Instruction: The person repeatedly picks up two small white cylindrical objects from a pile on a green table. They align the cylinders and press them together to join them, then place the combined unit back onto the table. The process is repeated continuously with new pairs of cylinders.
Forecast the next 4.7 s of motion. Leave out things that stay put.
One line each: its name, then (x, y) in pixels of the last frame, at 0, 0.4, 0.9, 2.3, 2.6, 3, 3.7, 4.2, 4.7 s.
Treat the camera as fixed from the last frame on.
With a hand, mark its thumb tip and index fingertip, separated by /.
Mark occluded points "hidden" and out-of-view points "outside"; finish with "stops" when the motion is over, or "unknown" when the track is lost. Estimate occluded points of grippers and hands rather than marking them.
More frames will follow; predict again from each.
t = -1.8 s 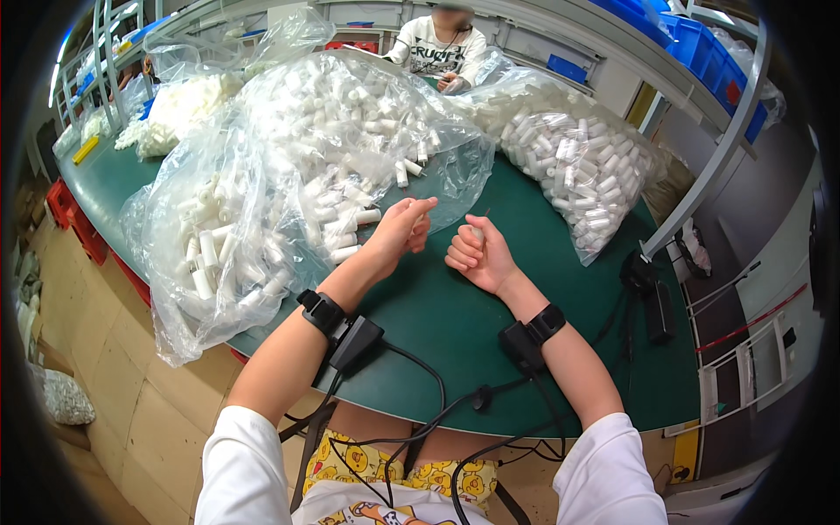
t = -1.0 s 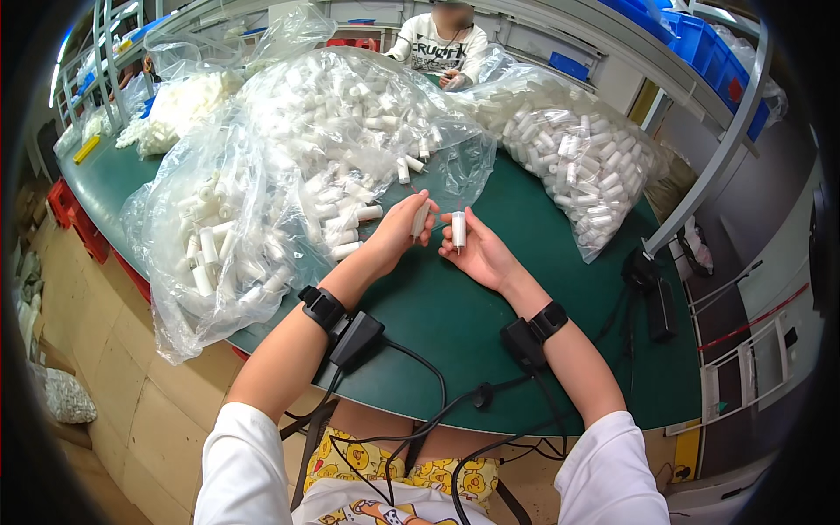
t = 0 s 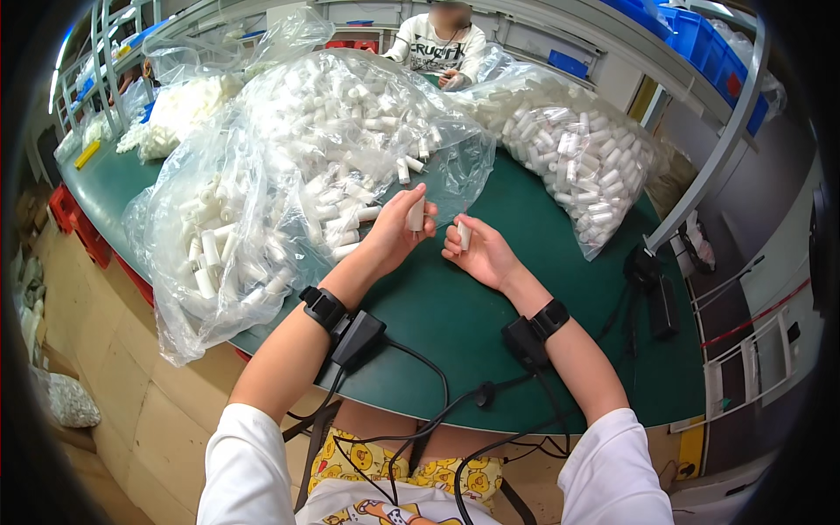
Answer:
small white cylinder: (416, 214) (419, 214) hidden hidden (418, 216) (410, 201) (214, 251) hidden hidden
small white cylinder: (463, 235) (462, 229) (473, 235) (476, 233) (461, 231) (455, 206) hidden hidden hidden
left hand: (420, 184)/(425, 203) (415, 185)/(434, 205) (433, 214)/(438, 219) (431, 206)/(433, 215) (423, 187)/(440, 202) (413, 177)/(440, 181) (432, 188)/(450, 202) (435, 211)/(449, 196) (425, 194)/(443, 210)
right hand: (467, 210)/(457, 224) (470, 207)/(446, 215) (470, 218)/(466, 236) (470, 217)/(463, 231) (455, 209)/(444, 219) (433, 208)/(446, 204) (199, 192)/(223, 207) (256, 196)/(249, 198) (449, 107)/(460, 64)

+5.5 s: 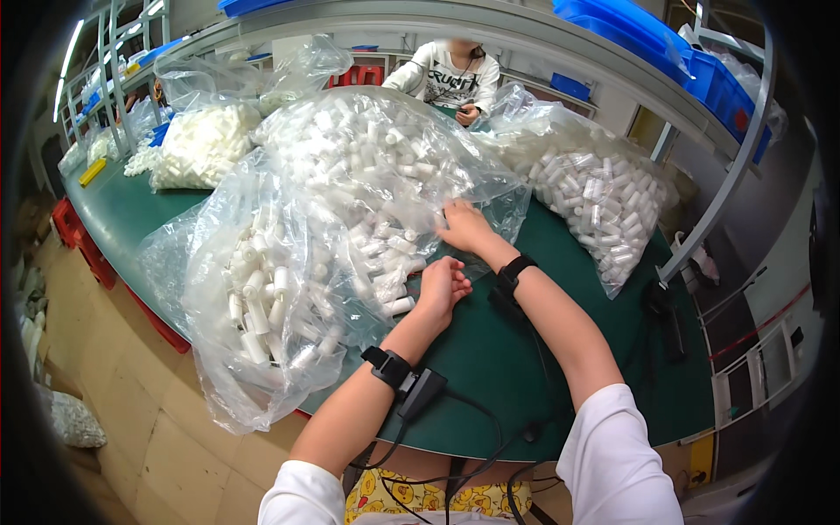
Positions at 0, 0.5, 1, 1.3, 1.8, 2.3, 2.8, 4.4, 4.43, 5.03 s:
small white cylinder: hidden (461, 225) (481, 258) (495, 261) (498, 270) (509, 273) (504, 276) (515, 278) (515, 277) (501, 272)
left hand: (455, 261)/(460, 265) (457, 248)/(461, 258) (461, 248)/(455, 247) (456, 243)/(455, 242) (463, 245)/(468, 239) (464, 248)/(470, 245) (466, 250)/(472, 247) stops
right hand: (438, 230)/(447, 209) (454, 236)/(470, 231) (490, 257)/(484, 257) (506, 261)/(497, 260) (505, 268)/(492, 261) (516, 258)/(498, 269) (512, 260)/(497, 272) (512, 259)/(507, 278) (513, 258)/(506, 277) (513, 251)/(492, 259)

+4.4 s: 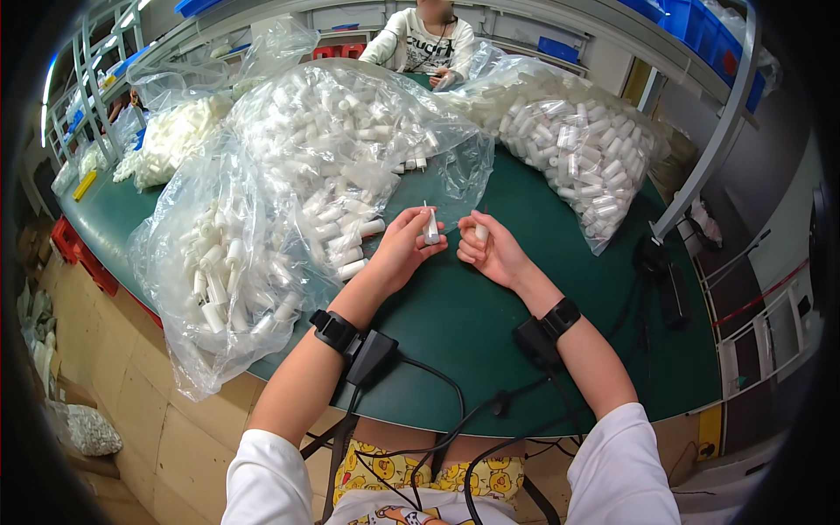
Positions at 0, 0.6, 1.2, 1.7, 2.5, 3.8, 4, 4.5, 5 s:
small white cylinder: (430, 228) (430, 228) (430, 229) (437, 221) (444, 238) (426, 232) (424, 234) (423, 234) (446, 241)
small white cylinder: (480, 232) (467, 229) (477, 237) (475, 231) (482, 232) (468, 225) (465, 225) stops
left hand: (426, 211)/(435, 210) (425, 211)/(435, 211) (427, 211)/(436, 211) (425, 205)/(434, 207) (441, 230)/(454, 230) (424, 205)/(457, 218) (428, 209)/(457, 221) (429, 207)/(446, 219) (439, 204)/(469, 222)
right hand: (478, 212)/(470, 233) (478, 205)/(457, 216) (473, 217)/(474, 234) (474, 216)/(458, 221) (482, 208)/(464, 217) (476, 213)/(459, 217) (474, 212)/(452, 216) (473, 212)/(450, 213) (451, 232)/(447, 216)

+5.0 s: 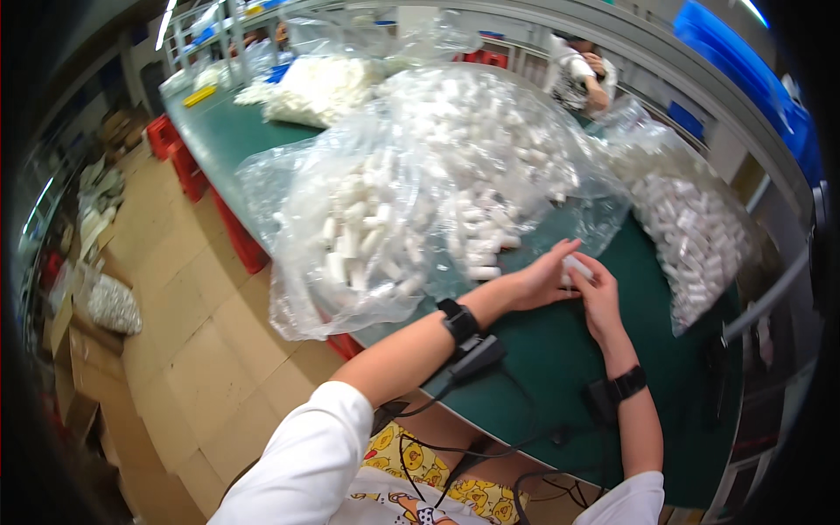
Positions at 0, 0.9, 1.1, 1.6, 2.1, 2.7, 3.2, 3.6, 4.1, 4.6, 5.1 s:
small white cylinder: hidden hidden hidden hidden hidden hidden (575, 253) (593, 262) (589, 267) (586, 269) (592, 277)
left hand: (573, 242)/(590, 268) (579, 243)/(582, 266) (578, 245)/(582, 265) (576, 271)/(578, 281) (568, 270)/(563, 267) (572, 265)/(568, 269) (565, 240)/(562, 243) (561, 253)/(557, 245) (563, 249)/(569, 246) (561, 251)/(569, 253) (557, 249)/(570, 259)
right hand: (571, 271)/(571, 255) (351, 204)/(347, 179) (342, 206)/(344, 180) (561, 223)/(565, 225) (546, 198)/(559, 196) (555, 193)/(570, 201) (565, 267)/(584, 261) (588, 270)/(588, 269) (585, 275)/(582, 259) (583, 277)/(588, 249) (592, 279)/(588, 257)

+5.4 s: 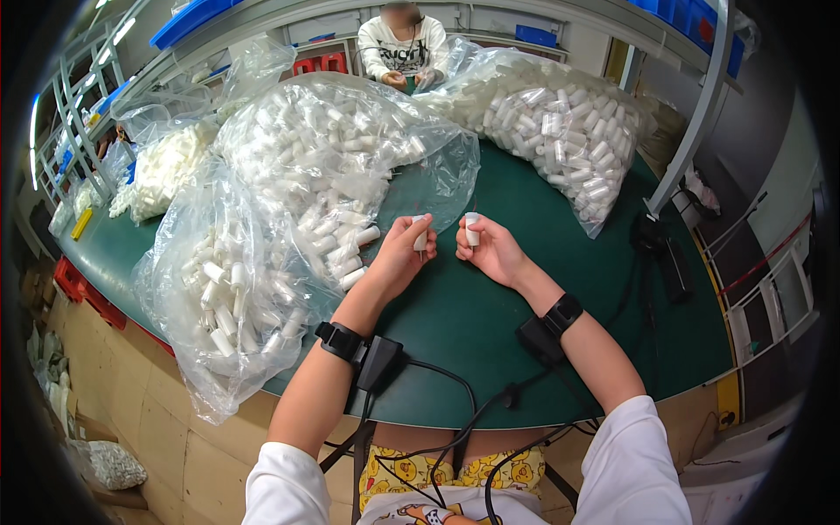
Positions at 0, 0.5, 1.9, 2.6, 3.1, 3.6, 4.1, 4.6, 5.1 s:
small white cylinder: (420, 235) (423, 242) (418, 238) (420, 237) (418, 237) (414, 238) (426, 226) (439, 229) (420, 245)
left hand: (422, 215)/(431, 220) (431, 224)/(440, 234) (427, 221)/(425, 236) (423, 215)/(432, 225) (420, 213)/(430, 231) (415, 220)/(424, 233) (417, 214)/(438, 212) (436, 220)/(447, 218) (425, 222)/(435, 233)

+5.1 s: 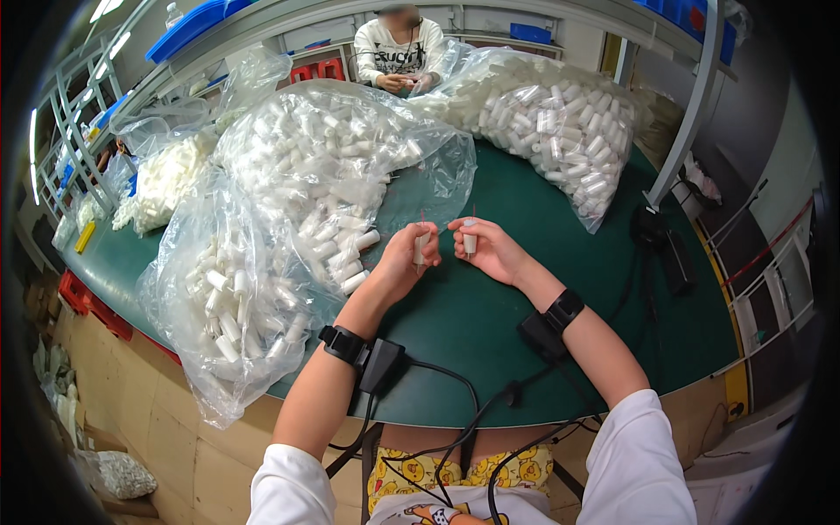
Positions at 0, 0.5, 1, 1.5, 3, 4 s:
small white cylinder: (420, 247) (408, 239) (435, 235) (265, 250) hidden hidden
small white cylinder: (470, 239) (469, 239) (459, 222) (278, 226) hidden hidden
left hand: (424, 224)/(434, 234) (414, 214)/(415, 232) (415, 203)/(441, 209) (425, 215)/(441, 202) (447, 233)/(457, 232) (432, 219)/(439, 226)
right hand: (464, 228)/(454, 228) (463, 228)/(452, 228) (436, 232)/(438, 219) (249, 241)/(268, 236) (376, 242)/(356, 222) (449, 225)/(450, 209)

